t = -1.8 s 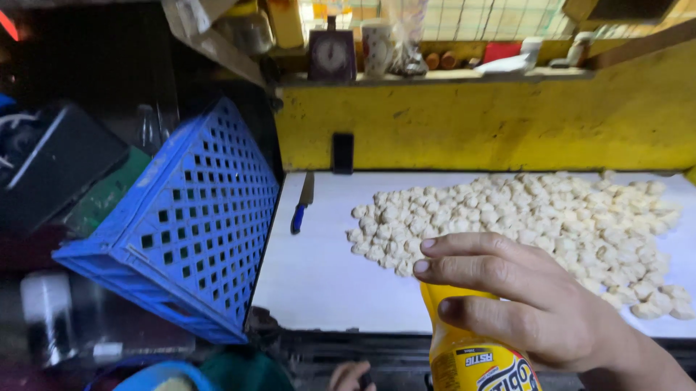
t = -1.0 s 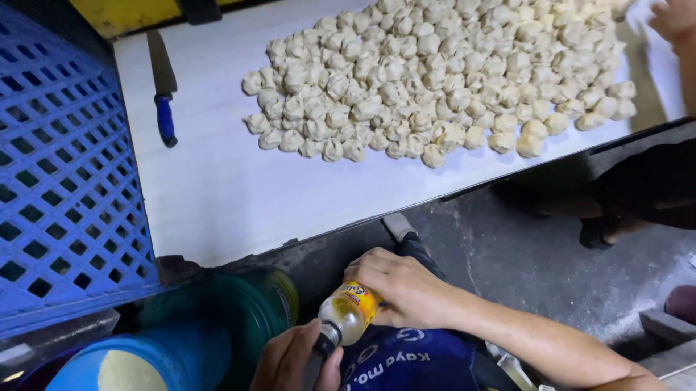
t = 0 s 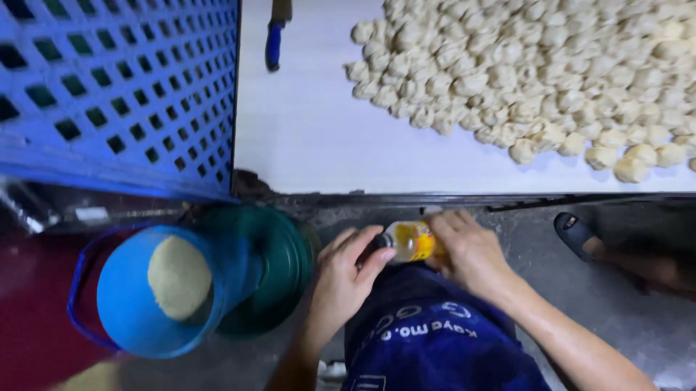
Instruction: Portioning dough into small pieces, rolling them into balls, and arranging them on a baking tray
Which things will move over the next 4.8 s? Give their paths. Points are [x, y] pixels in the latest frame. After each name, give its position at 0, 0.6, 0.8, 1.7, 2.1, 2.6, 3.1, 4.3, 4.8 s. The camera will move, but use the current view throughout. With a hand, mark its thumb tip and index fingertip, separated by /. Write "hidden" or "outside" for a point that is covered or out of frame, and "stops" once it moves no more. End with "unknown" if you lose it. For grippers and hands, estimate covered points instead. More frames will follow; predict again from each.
yellow drink bottle: [411, 241] [415, 241] [416, 235] [420, 220] outside outside stops
black bottle cap: [380, 242] [383, 234] [385, 231] [389, 210] outside hidden hidden hidden hidden
handful of dough pieces: hidden hidden hidden hidden hidden hidden [368, 85] [406, 115] [408, 124]
left hand: [390, 251]/[383, 232] [392, 245]/[400, 224] [388, 245]/[377, 209] [402, 215]/[392, 198] [369, 150]/[359, 131] [364, 139]/[350, 132] [370, 104]/[338, 56] [385, 134]/[386, 107] [404, 124]/[387, 118]
right hand: [431, 259]/[426, 222] [426, 264]/[423, 222] [419, 261]/[421, 222] [428, 244]/[426, 205] outside [417, 45]/[412, 31] [384, 86]/[364, 63] [447, 127]/[440, 109] [428, 146]/[432, 108]

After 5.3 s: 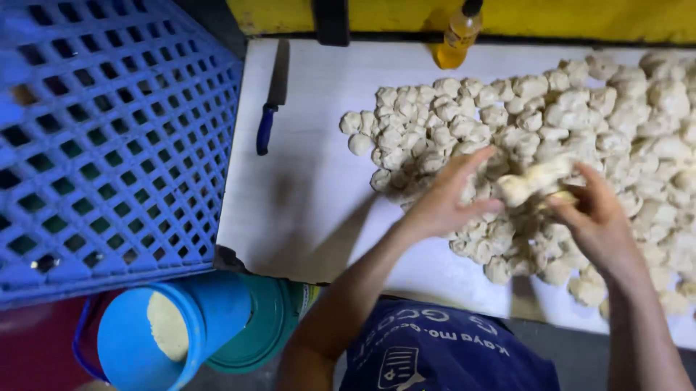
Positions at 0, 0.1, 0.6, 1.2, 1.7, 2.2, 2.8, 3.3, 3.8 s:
handful of dough pieces: [535, 181] [597, 152] hidden hidden hidden hidden hidden hidden hidden
handful of dough pieces: [358, 130] [358, 130] [366, 128] [505, 117] hidden hidden hidden hidden hidden
handful of dough pieces: hidden hidden hidden [373, 101] [408, 95] [478, 72] hidden hidden hidden
handful of dough pieces: hidden hidden hidden hidden hidden hidden [425, 121] [409, 152] [398, 174]
left hand: [500, 205]/[493, 148] [422, 157]/[415, 124] [373, 140]/[366, 103] [509, 155]/[519, 96] [421, 99]/[401, 93] [502, 99]/[494, 58] [430, 132]/[424, 111] [417, 138]/[407, 123] [402, 191]/[392, 147]
right hand: [552, 200]/[572, 164] [589, 207]/[619, 172] [369, 144]/[386, 109] [511, 124]/[511, 93] [488, 249]/[484, 235] [460, 259]/[453, 245] [481, 279]/[477, 266] [432, 229]/[426, 219] [409, 158]/[412, 158]

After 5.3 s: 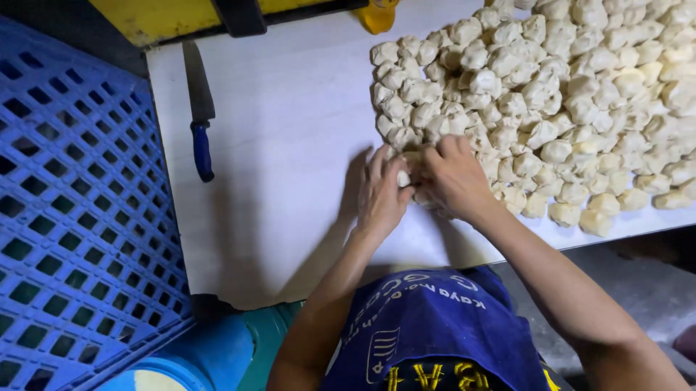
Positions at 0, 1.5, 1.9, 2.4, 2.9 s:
handful of dough pieces: [411, 174] [404, 201] hidden hidden hidden
left hand: [411, 190]/[405, 166] [410, 205]/[396, 195] [563, 182]/[558, 141] [417, 234]/[396, 214] [283, 212]/[260, 204]
right hand: [426, 178]/[429, 156] [421, 220]/[420, 200] [586, 120]/[596, 91] [445, 301]/[424, 291] [364, 253]/[350, 245]

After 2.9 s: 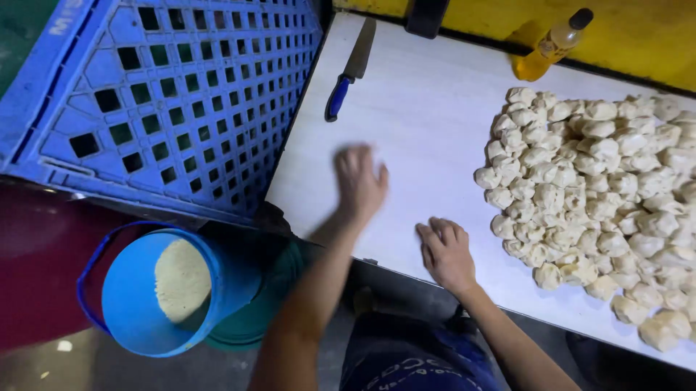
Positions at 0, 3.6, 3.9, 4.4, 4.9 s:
left hand: [382, 169]/[373, 149] outside outside outside outside
right hand: [425, 242]/[419, 227] [348, 282]/[336, 261] [359, 352]/[360, 343] [281, 327]/[280, 316] [176, 366]/[183, 360]

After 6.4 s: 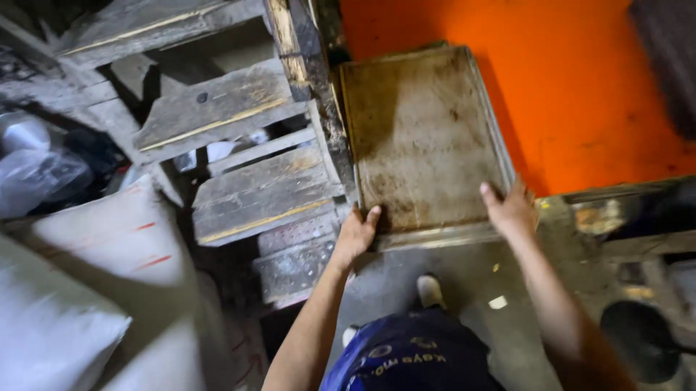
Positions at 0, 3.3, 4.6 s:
stack of metal baking trays: [422, 147] outside outside
left hand: [375, 205]/[364, 210] outside outside
right hand: [485, 185]/[517, 177] outside outside

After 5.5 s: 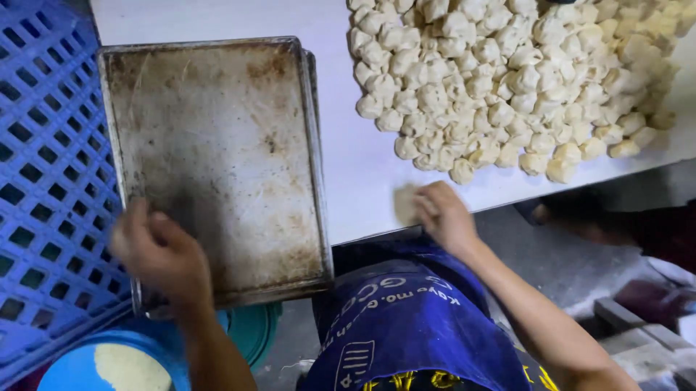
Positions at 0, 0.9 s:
left hand: [151, 217]/[142, 201] [428, 154]/[408, 156]
right hand: [418, 210]/[416, 195] [455, 184]/[471, 177]

